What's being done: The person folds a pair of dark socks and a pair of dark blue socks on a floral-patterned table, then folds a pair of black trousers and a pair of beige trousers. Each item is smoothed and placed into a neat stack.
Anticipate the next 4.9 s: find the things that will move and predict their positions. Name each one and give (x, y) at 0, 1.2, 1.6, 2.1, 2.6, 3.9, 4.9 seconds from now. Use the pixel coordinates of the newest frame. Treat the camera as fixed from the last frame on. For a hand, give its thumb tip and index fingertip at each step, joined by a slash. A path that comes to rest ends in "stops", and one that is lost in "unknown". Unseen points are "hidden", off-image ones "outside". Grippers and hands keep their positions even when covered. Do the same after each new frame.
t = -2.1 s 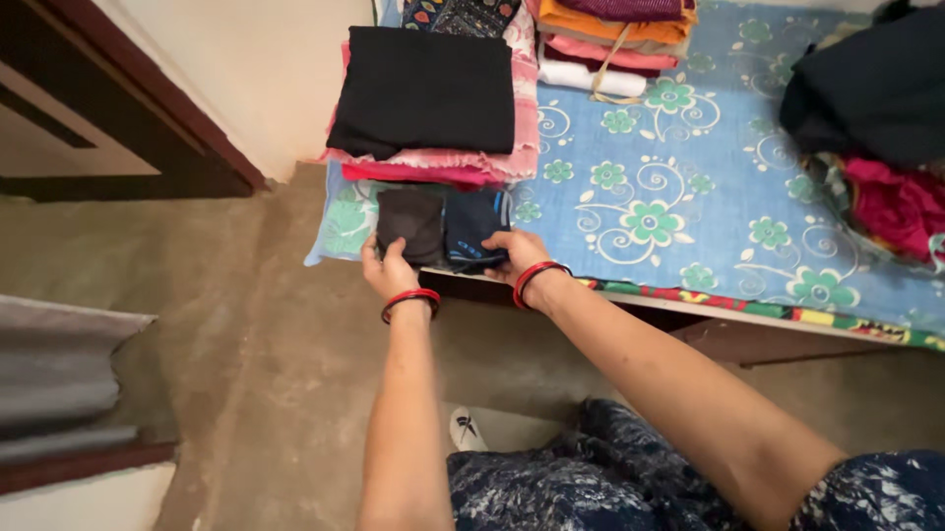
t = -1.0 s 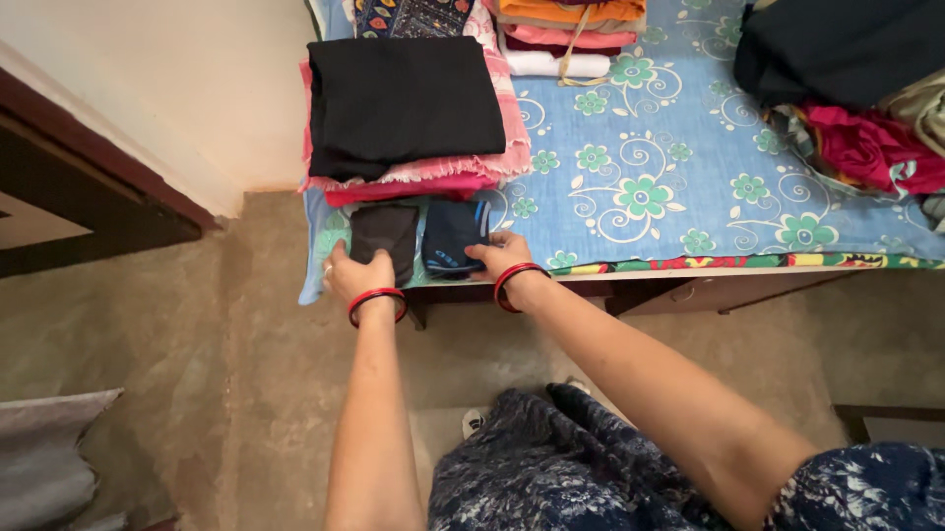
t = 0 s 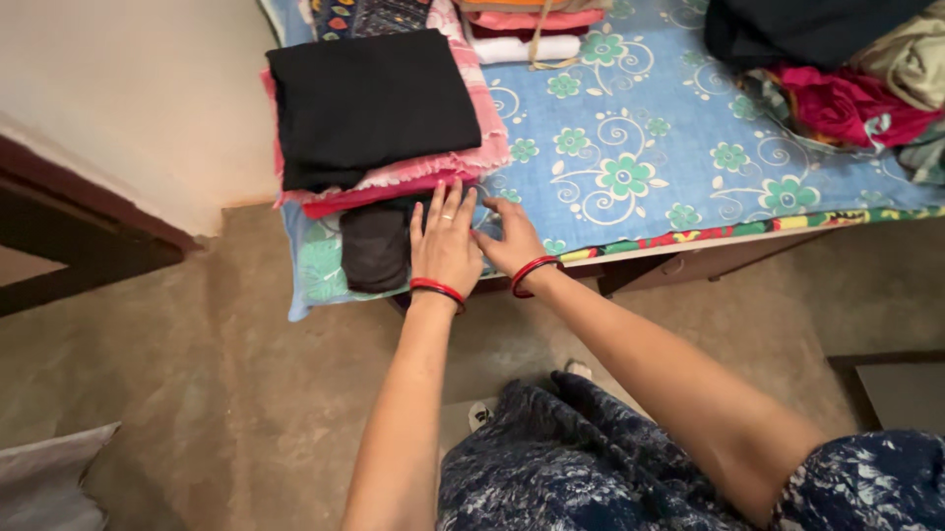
dark blue folded socks: (440, 233) (378, 260) stops
left hand: (469, 236)/(470, 190) (650, 199)/(650, 155) (670, 167)/(666, 130) (679, 134)/(680, 99) (684, 110)/(689, 74) (683, 78)/(695, 41) (700, 72)/(714, 23)
right hand: (475, 234)/(486, 199) (652, 217)/(656, 162) (666, 191)/(671, 136) (679, 148)/(681, 108) (679, 118)/(684, 83) (680, 83)/(691, 53) (706, 74)/(699, 55)

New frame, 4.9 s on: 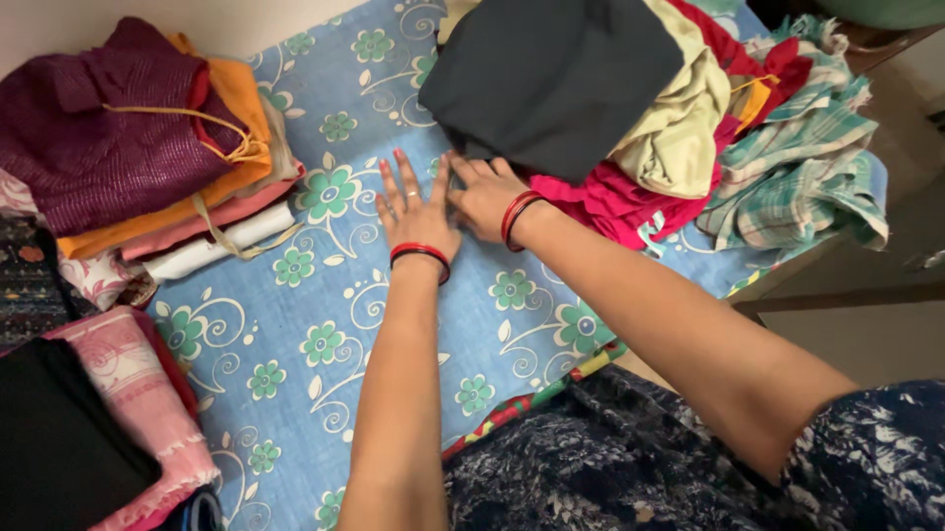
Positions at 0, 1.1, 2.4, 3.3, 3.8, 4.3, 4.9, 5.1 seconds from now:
black trousers: (546, 81) (489, 71) (478, 162) (466, 162) (481, 184) (441, 240) (440, 238) (453, 230)
left hand: (454, 224)/(443, 161) (587, 106)/(588, 13) (463, 159)/(450, 132) (510, 181)/(479, 148) (489, 174)/(483, 171) (420, 168)/(367, 147) (505, 194)/(466, 169) (510, 190)/(465, 142)
right hand: (462, 222)/(449, 194) (588, 103)/(641, 7) (504, 172)/(533, 170) (516, 141)/(542, 133) (521, 146)/(543, 115) (437, 231)/(446, 237) (473, 206)/(493, 193) (465, 160)/(480, 155)

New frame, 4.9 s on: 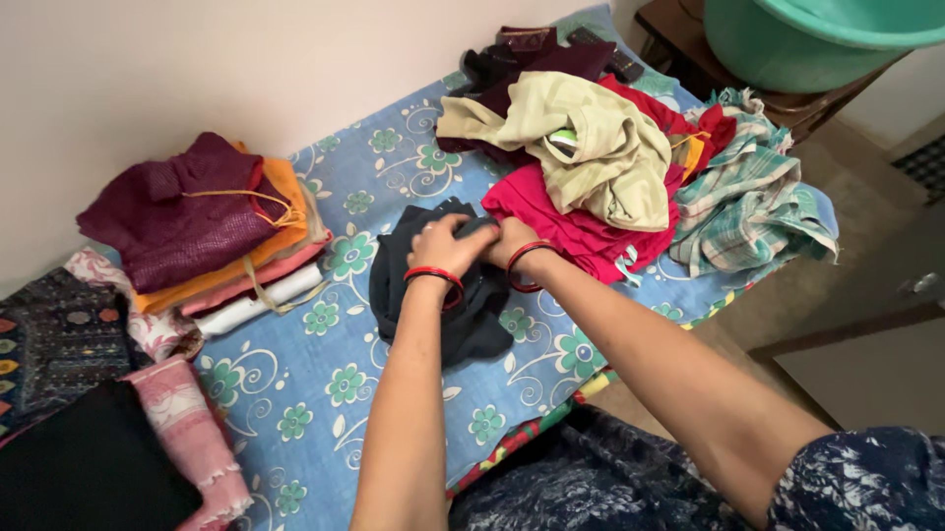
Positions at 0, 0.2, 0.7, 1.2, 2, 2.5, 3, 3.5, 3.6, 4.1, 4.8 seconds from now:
black trousers: (450, 292) (461, 287) (418, 222) (365, 125) (369, 245) (413, 146) (377, 110) hidden hidden (399, 172) (382, 169)
left hand: (495, 234)/(464, 219) (495, 225)/(461, 196) (331, 112)/(298, 92) outside outside (345, 24)/outside (101, 15)/(76, 22) unknown
right hand: (474, 253)/(492, 244) (463, 213)/(476, 210) (488, 179)/(488, 112) (469, 15)/outside outside outside outside unknown

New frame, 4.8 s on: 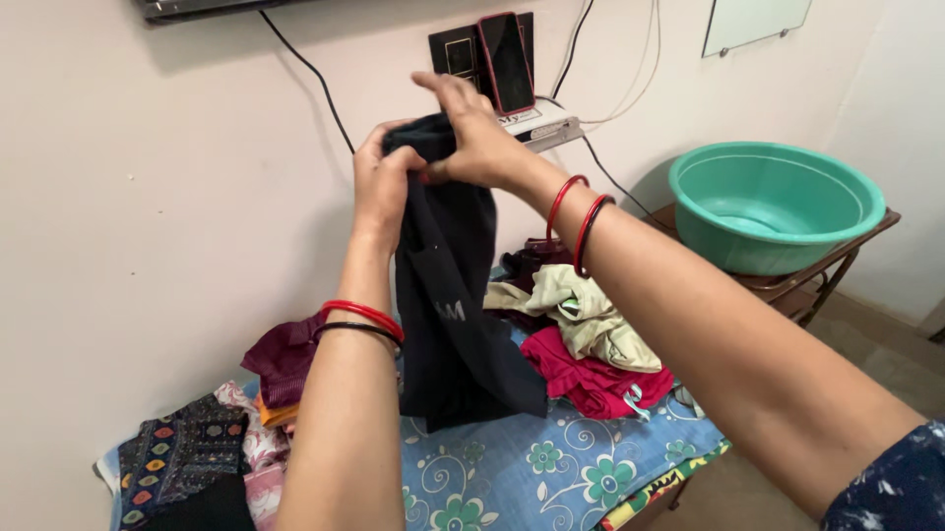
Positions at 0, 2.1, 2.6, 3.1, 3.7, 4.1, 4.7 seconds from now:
black trousers: (450, 288) (477, 207) (469, 176) (469, 195) (566, 349) (567, 363) (555, 373)
left hand: (415, 156)/(416, 125) (440, 331)/(433, 315) (362, 293)/(369, 297) (360, 335)/(350, 342) (552, 474)/(546, 463) (478, 409)/(478, 408) (446, 240)/(474, 221)
right hand: (422, 175)/(416, 91) outside unknown

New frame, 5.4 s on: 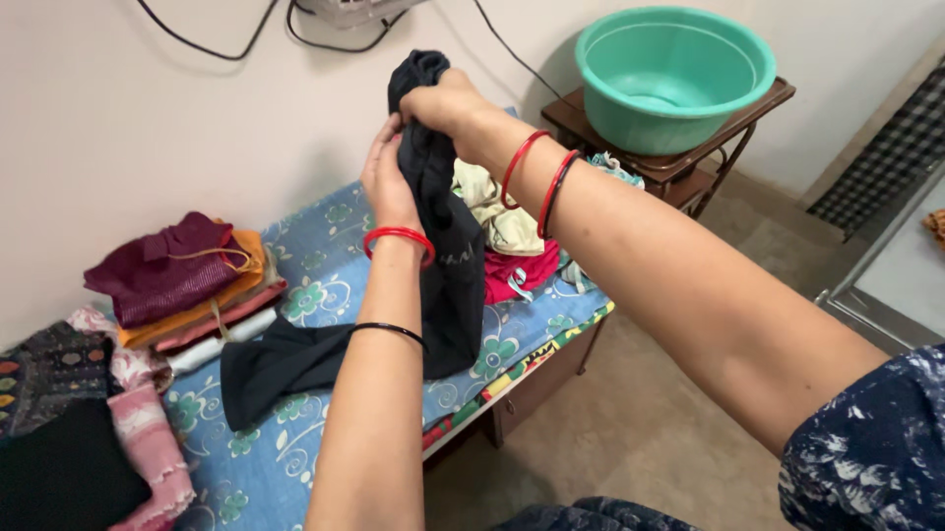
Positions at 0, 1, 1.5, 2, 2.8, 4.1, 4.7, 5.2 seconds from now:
black trousers: (450, 265) (387, 182) (346, 174) (337, 162) (348, 178) (294, 147) (285, 123) (355, 261)
left hand: (390, 132)/(392, 107) (421, 199)/(421, 184) (295, 117)/(291, 108) (291, 49)/(310, 36) (180, 96)/(194, 90) (150, 23)/outside (75, 6)/outside (233, 194)/(191, 183)
right hand: (405, 109)/(409, 109) outside (481, 131)/(477, 133) (363, 10)/(391, 43) (345, 38)/(343, 36) outside outside (350, 131)/(352, 127)

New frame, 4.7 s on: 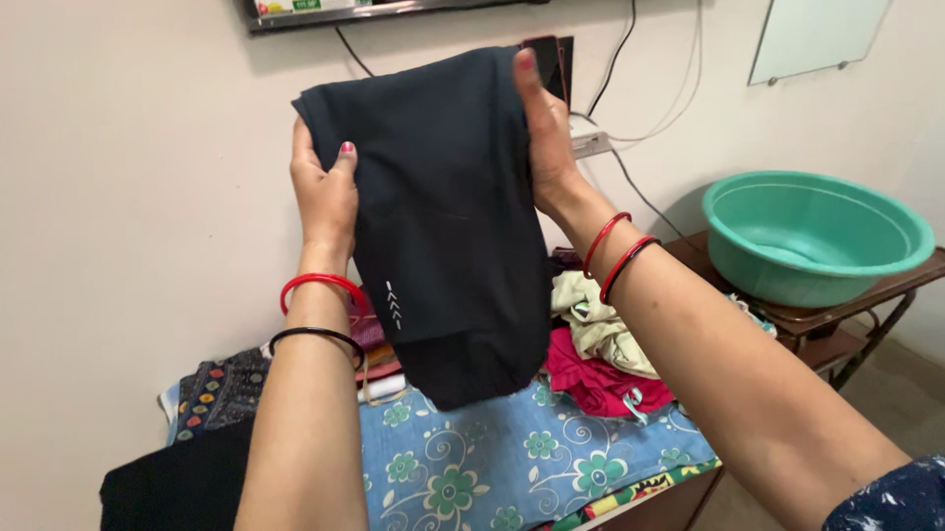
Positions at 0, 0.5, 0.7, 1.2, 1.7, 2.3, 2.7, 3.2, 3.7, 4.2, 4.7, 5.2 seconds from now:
black trousers: (440, 229) (454, 350) (459, 364) (465, 394) (478, 443) stops
left hand: (352, 148)/(316, 104) (379, 275)/(353, 262) (389, 292)/(363, 272) (394, 316)/(391, 304) (414, 469)/(423, 458) (466, 417)/(451, 379) (487, 438)/(467, 398) (486, 432)/(467, 394) unknown
right hand: (526, 56)/(482, 93) (483, 240)/(485, 237) (481, 257)/(481, 252) (489, 263)/(487, 278) (520, 427)/(525, 432) (495, 429)/(477, 381) (501, 469)/(473, 394) (501, 468)/(474, 393) (500, 468)/(472, 392) (499, 469)/(472, 392) (480, 430)/(472, 393) (477, 426)/(469, 390)

